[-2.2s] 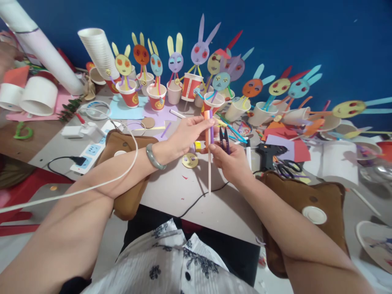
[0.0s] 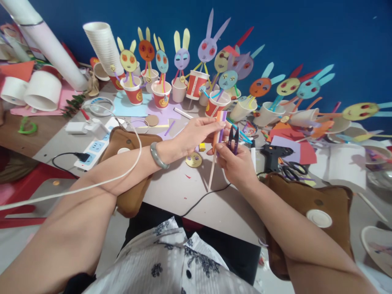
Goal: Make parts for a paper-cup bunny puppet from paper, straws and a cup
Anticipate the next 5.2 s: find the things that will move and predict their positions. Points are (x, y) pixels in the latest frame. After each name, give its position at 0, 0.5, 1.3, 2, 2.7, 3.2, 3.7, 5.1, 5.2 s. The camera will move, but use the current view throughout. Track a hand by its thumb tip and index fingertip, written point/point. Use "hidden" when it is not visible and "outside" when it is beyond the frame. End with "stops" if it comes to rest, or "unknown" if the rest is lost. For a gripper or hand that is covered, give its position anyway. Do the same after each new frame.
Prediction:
bundle of orange, white and purple straws: (218, 137) (213, 135) (199, 111) (218, 146) (222, 164) (223, 164) (227, 159) stops
small dark thread snips: (233, 140) (229, 141) (228, 146) (229, 164) stops
left hand: (230, 121)/(231, 127) (220, 118)/(223, 123) (200, 91)/(207, 94) (235, 132)/(232, 137) (248, 156)/(238, 158) (249, 152)/(239, 159) (251, 151)/(244, 157) (252, 150)/(240, 155) (251, 150)/(240, 155)
right hand: (215, 142)/(214, 150) (210, 147)/(213, 150) (213, 147)/(219, 155) (232, 138)/(230, 141) (237, 141)/(238, 147) (237, 139)/(240, 146) (234, 142)/(232, 141) (242, 138)/(239, 140) (242, 138)/(239, 139)

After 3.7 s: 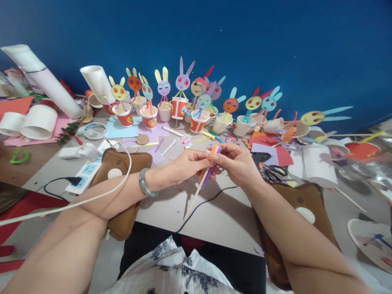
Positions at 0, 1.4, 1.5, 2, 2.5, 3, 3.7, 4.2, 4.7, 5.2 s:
bundle of orange, white and purple straws: (208, 169) (207, 169) (207, 169) (207, 167) (185, 139) (179, 128) (193, 146) (198, 151) (199, 152) (207, 159)
roll of clear tape: hidden hidden hidden hidden (209, 154) (209, 154) (214, 129) (215, 143) (216, 136) (222, 143)
left hand: (224, 160)/(222, 166) (223, 160)/(219, 165) (222, 160)/(219, 165) (220, 158)/(217, 162) (189, 126)/(193, 127) (178, 112)/(183, 114) (200, 133)/(204, 135) (207, 139)/(211, 140) (206, 142)/(209, 146) (216, 155)/(218, 157)
right hand: (210, 154)/(211, 153) (215, 150)/(216, 151) (215, 150)/(215, 151) (219, 145)/(219, 147) (257, 132)/(257, 139) (215, 171)/(216, 170) (224, 132)/(221, 132) (219, 153)/(216, 143) (220, 144)/(221, 132) (228, 138)/(231, 139)

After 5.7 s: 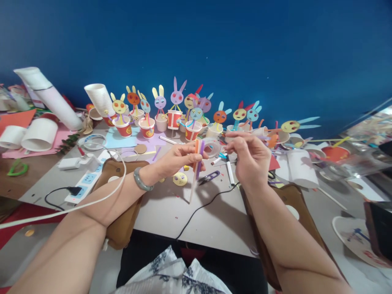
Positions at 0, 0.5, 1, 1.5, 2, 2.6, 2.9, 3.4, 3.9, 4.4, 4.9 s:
bundle of orange, white and purple straws: (198, 163) (199, 164) (197, 163) (195, 156) (193, 154) (198, 164) (200, 167) (198, 167) (194, 164) (190, 166) (193, 168)
roll of clear tape: (211, 148) (213, 152) (211, 152) (208, 142) (207, 139) (216, 148) (215, 149) (217, 151) (210, 151) (207, 155) (210, 159)
left hand: (204, 157)/(207, 158) (204, 158)/(208, 161) (203, 156)/(207, 159) (198, 147)/(202, 150) (196, 144)/(200, 146) (203, 162)/(209, 166) (211, 169)/(213, 173) (202, 162)/(209, 167) (199, 150)/(204, 154) (198, 152)/(203, 157) (202, 156)/(206, 161)
right hand: (235, 139)/(231, 140) (232, 141)/(230, 147) (219, 146)/(219, 146) (231, 141)/(228, 147) (221, 146)/(220, 155) (219, 148)/(218, 138) (219, 150)/(217, 138) (230, 148)/(222, 144) (216, 164)/(222, 144) (215, 162)/(218, 152) (219, 158)/(220, 156)

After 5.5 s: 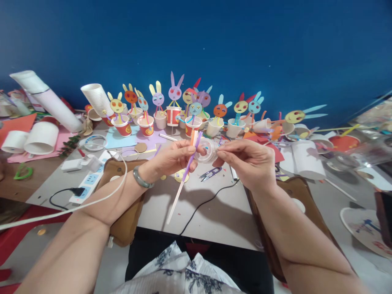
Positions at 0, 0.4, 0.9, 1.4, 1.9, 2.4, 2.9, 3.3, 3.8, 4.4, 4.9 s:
bundle of orange, white and purple straws: (189, 161) (187, 155) (189, 158) (187, 158) (187, 162) (188, 162) (187, 162) (191, 159) (193, 163) (218, 184) (220, 187)
roll of clear tape: (206, 150) (203, 138) (205, 143) (204, 150) (205, 154) (205, 155) (206, 155) (208, 148) (209, 152) (215, 159) (217, 161)
left hand: (196, 147)/(203, 153) (193, 136)/(195, 139) (194, 141)/(200, 145) (192, 147)/(198, 152) (192, 153)/(198, 157) (192, 154)/(199, 158) (191, 156)/(197, 158) (195, 154)/(200, 157) (199, 166)/(203, 169) (212, 185)/(223, 182) (214, 189)/(225, 186)
right hand: (216, 152)/(220, 152) (212, 151)/(215, 149) (204, 155)/(209, 147) (204, 162)/(205, 151) (201, 167)/(206, 167) (203, 167)/(211, 157) (202, 170)/(211, 169) (205, 164)/(219, 145) (213, 156)/(208, 150) (221, 163)/(226, 154) (226, 166)/(226, 156)

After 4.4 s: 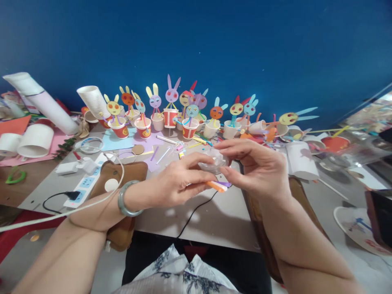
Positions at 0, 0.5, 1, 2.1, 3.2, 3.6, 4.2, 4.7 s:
bundle of orange, white and purple straws: (214, 185) (216, 188) (216, 187) (212, 176) (207, 175) (215, 185) stops
left hand: (209, 186)/(219, 184) (210, 191)/(221, 187) (208, 190)/(219, 187) (204, 177)/(211, 173) (210, 181)/(217, 177) (208, 187)/(218, 183) (209, 188)/(221, 186) (209, 188)/(217, 186)
right hand: (217, 165)/(221, 156) (222, 168)/(222, 158) (220, 168)/(220, 157) (214, 157)/(216, 161) (219, 158)/(216, 150) (211, 168)/(207, 151) (215, 169)/(210, 153) (215, 166)/(209, 154)

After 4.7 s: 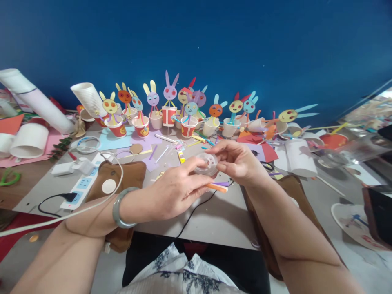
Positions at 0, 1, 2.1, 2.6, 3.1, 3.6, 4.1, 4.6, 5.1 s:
bundle of orange, white and purple straws: (215, 185) (215, 187) (213, 187) (208, 181) (197, 169) (195, 168) (198, 169) (208, 168) (215, 176)
roll of clear tape: (206, 165) (204, 165) (205, 166) (206, 164) (209, 153) (212, 153) (211, 153) (212, 146) (216, 151)
left hand: (209, 189)/(217, 186) (209, 190)/(213, 187) (208, 190)/(215, 188) (207, 185)/(214, 184) (212, 172)/(208, 175) (210, 174)/(206, 176) (212, 173)/(210, 176) (208, 172)/(215, 169) (207, 177)/(219, 175)
right hand: (215, 166)/(208, 154) (212, 169)/(206, 153) (212, 166)/(205, 154) (215, 163)/(205, 152) (210, 162)/(206, 146) (215, 159)/(214, 162) (219, 160)/(219, 163) (215, 155)/(212, 152) (221, 160)/(217, 153)

